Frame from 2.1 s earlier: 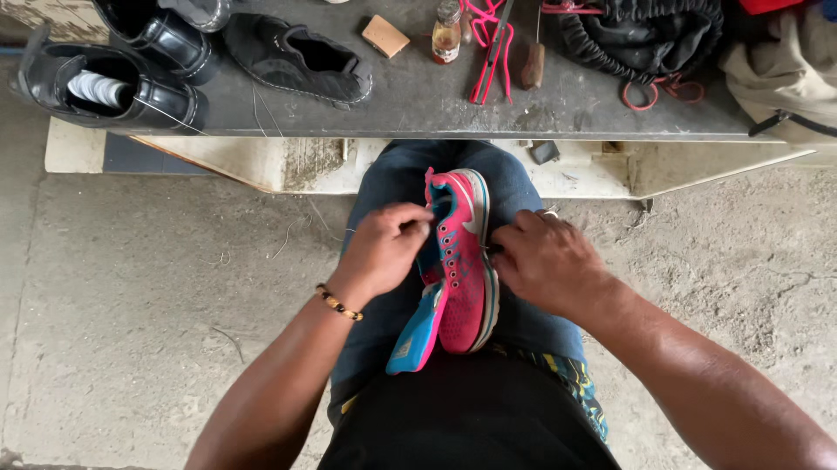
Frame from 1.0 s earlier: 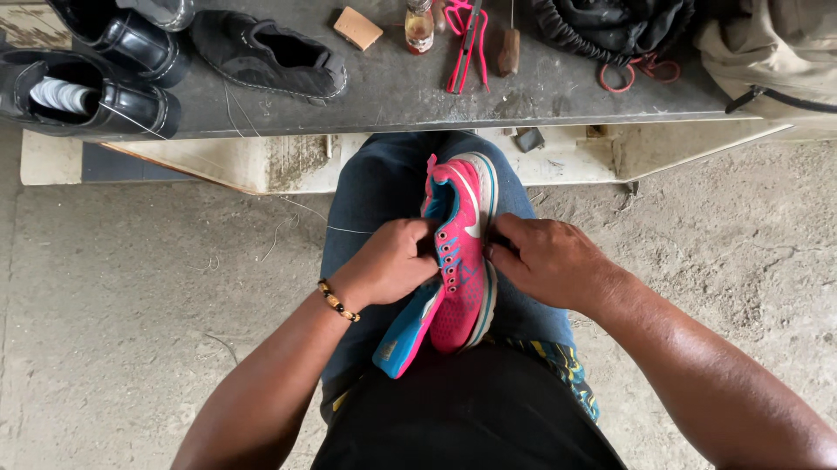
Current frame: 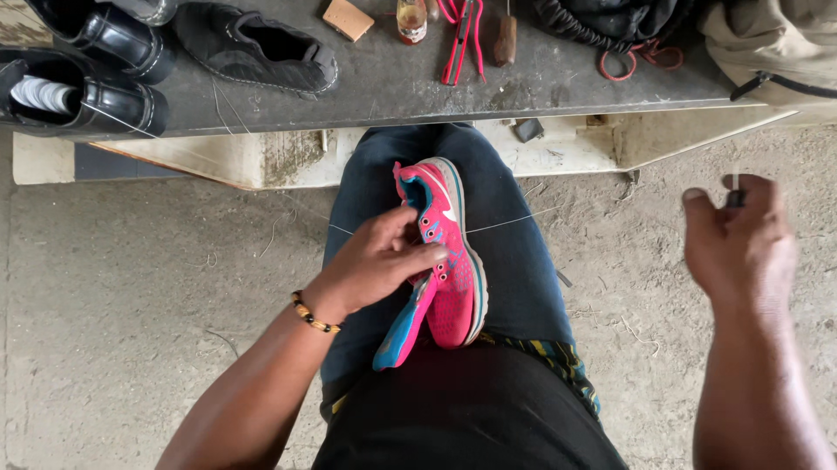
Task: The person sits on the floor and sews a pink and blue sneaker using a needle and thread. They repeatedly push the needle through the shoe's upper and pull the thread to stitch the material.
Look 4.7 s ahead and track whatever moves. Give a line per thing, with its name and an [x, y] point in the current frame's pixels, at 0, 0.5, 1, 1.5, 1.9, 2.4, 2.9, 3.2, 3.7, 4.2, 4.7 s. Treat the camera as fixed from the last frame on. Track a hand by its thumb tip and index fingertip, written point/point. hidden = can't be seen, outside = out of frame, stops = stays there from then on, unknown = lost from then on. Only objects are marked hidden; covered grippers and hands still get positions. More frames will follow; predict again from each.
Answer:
pink and blue sneaker: [446, 251] [474, 243] [475, 244] [475, 242] [467, 247] [468, 251] [498, 253] [496, 252] [493, 250] [509, 255] [507, 260]
black-handled stitching awl: [735, 195] [551, 273] [543, 261] [529, 255] [502, 252] [499, 252] [537, 244] [541, 239] [535, 239] [560, 255] [555, 259]
white sewing thread: [333, 226] [340, 235] [340, 235] [340, 235] [340, 235] [340, 235] [313, 229] [331, 231] [341, 235] [353, 236] [352, 237]
left hand: [445, 253]/[428, 250] [478, 263]/[480, 251] [473, 262]/[474, 256] [479, 267]/[480, 257] [467, 271]/[473, 258] [464, 276]/[464, 266] [415, 225]/[418, 218] [454, 221]/[465, 210] [487, 250]/[496, 244] [489, 265]/[502, 263] [483, 273]/[492, 277]
right hand: [696, 193]/[731, 184] [552, 291]/[531, 259] [535, 265]/[519, 240] [530, 254]/[516, 244] [511, 255]/[514, 258] [502, 258]/[500, 250] [538, 248]/[540, 245] [529, 250]/[541, 237] [526, 247]/[534, 237] [533, 261]/[577, 256] [536, 267]/[560, 266]

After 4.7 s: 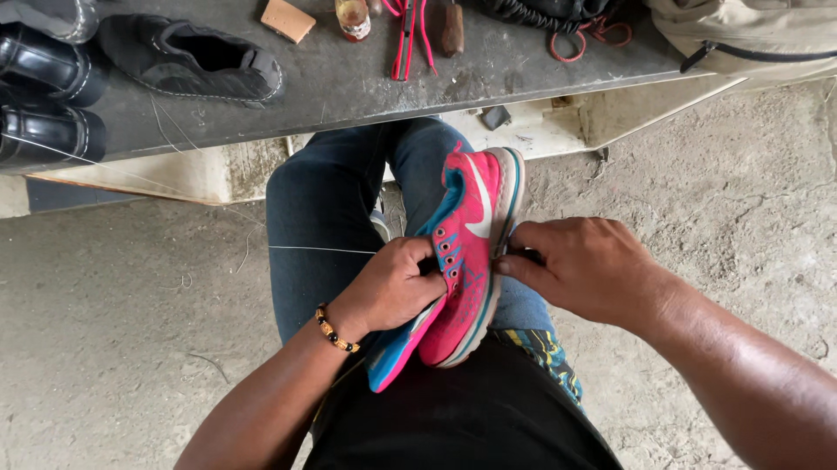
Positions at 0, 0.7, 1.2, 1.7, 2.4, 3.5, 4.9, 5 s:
pink and blue sneaker: [469, 256] [453, 252] [457, 246] [456, 245] [459, 242] [454, 242] [458, 247] [461, 245]
black-handled stitching awl: [517, 251] [575, 264] [521, 243] [530, 232] [516, 225] hidden [684, 265] [635, 260]
white sewing thread: [311, 248] [304, 250] [356, 209] [311, 250] [311, 249] hidden [314, 255] [314, 255]
left hand: [446, 272]/[457, 274] [452, 266]/[438, 202] [337, 214]/[345, 191] [472, 263]/[457, 224] [470, 257]/[449, 225] [463, 252]/[454, 248] [460, 254]/[435, 260] [464, 254]/[445, 257]
right hand: [498, 261]/[523, 257] [590, 233]/[551, 246] [483, 273]/[504, 250] [520, 248]/[516, 229] [511, 232]/[501, 216] unknown

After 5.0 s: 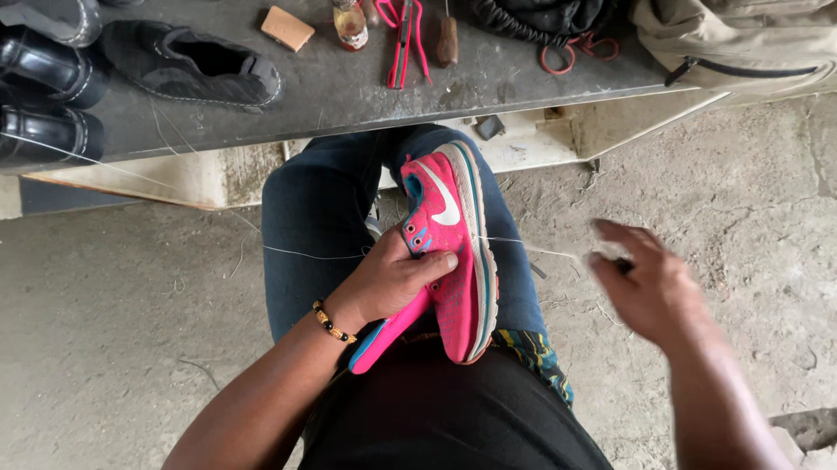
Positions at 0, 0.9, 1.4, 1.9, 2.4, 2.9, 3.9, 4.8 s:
black-handled stitching awl: [621, 265] [511, 250] [525, 263] [521, 259] [508, 258] [494, 252] [514, 243] [516, 254]
white sewing thread: [309, 256] [287, 251] [301, 253] [301, 253] [301, 253] [301, 253] [303, 243] [359, 203]
left hand: [455, 258]/[436, 261] [401, 235]/[389, 243] [467, 272]/[475, 242] [452, 271]/[464, 257] [455, 275]/[462, 263] [449, 277]/[457, 267] [445, 266]/[452, 262] [349, 209]/[338, 215]
right hand: [591, 253]/[595, 220] [473, 262]/[506, 266] [521, 281]/[499, 248] [519, 268]/[492, 246] [507, 261]/[486, 252] [496, 261]/[493, 247] [491, 251]/[516, 241] [489, 277]/[504, 257]

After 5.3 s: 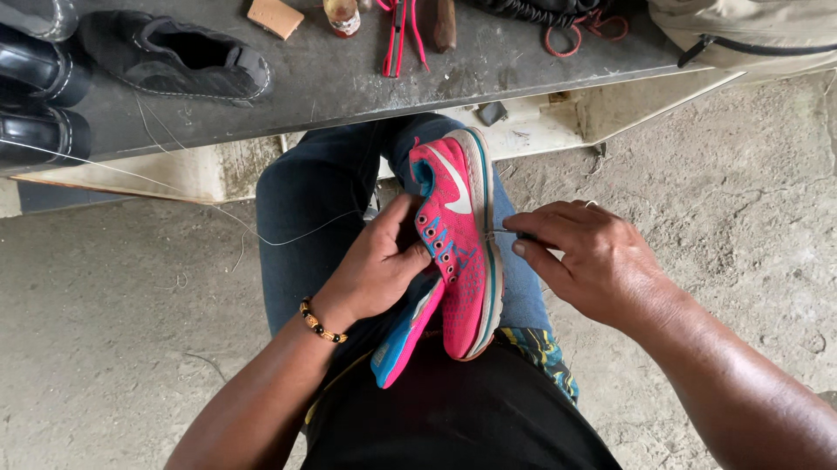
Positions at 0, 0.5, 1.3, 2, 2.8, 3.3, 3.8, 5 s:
black-handled stitching awl: [523, 235] [529, 243] [526, 248] [523, 253] [535, 273] [540, 270] [538, 270] [526, 259]
left hand: [442, 242]/[446, 214] [440, 240]/[446, 234] [445, 250]/[455, 256] [422, 247]/[416, 236] [481, 267]/[476, 257] [474, 278]/[483, 266] [470, 278]/[478, 268] [465, 281]/[476, 273]

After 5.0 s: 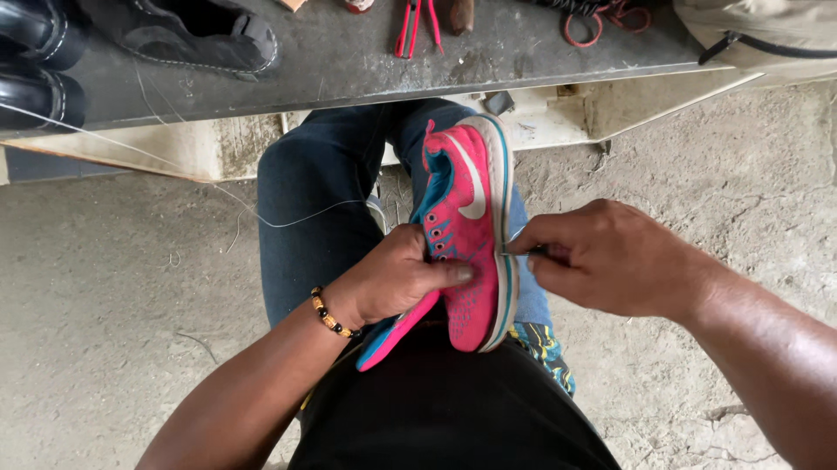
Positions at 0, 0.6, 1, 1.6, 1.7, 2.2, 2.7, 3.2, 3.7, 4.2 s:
black-handled stitching awl: [536, 252] [513, 245] [516, 240] [540, 248] [553, 243] [567, 263] [537, 252] [534, 231] [541, 241] [541, 248]
white sewing thread: [293, 222] [293, 222] [274, 223] [299, 222] [299, 221] [308, 231] [368, 188] [298, 222] stops
left hand: [474, 271]/[484, 264] [470, 269]/[460, 260] [381, 182]/[390, 188] [463, 261]/[478, 257] [474, 259]/[490, 255] [462, 249]/[469, 231] [359, 186]/[360, 170] [459, 240]/[464, 222] [459, 241]/[462, 226] [460, 249]/[459, 241]
right hand: [534, 261]/[515, 253] [512, 251]/[506, 245] [518, 246]/[519, 241] [514, 254]/[553, 245] [512, 252]/[568, 244] [588, 244]/[567, 241] [510, 272]/[521, 252] [535, 237]/[529, 222] [533, 245]/[527, 232] [535, 260]/[525, 241]

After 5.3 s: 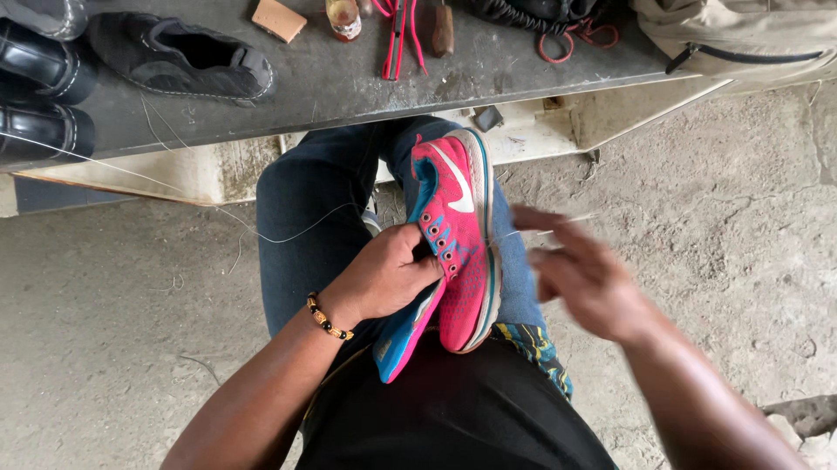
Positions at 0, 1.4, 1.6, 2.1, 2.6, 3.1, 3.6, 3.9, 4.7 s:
pink and blue sneaker: [458, 240] [454, 241] [464, 242] [457, 242] [460, 245] [455, 242] [448, 249] [451, 245] [397, 251]
black-handled stitching awl: [556, 270] [574, 283] [534, 274] [532, 279] [516, 276] [522, 268] [504, 272] [496, 270] [438, 253]
left hand: [448, 260]/[449, 259] [471, 273]/[471, 266] [476, 268]/[478, 269] [468, 281]/[480, 258] [469, 283]/[466, 281] [457, 282]/[469, 264] [455, 288]/[463, 281] [454, 287]/[465, 278] [356, 289]/[356, 266]
right hand: [546, 252]/[527, 223] [573, 270]/[547, 246] [535, 288]/[510, 260] [529, 290]/[504, 263] [518, 279]/[504, 269] [522, 282]/[507, 268] [505, 279]/[512, 269] [496, 283]/[500, 266] [440, 271]/[447, 243]

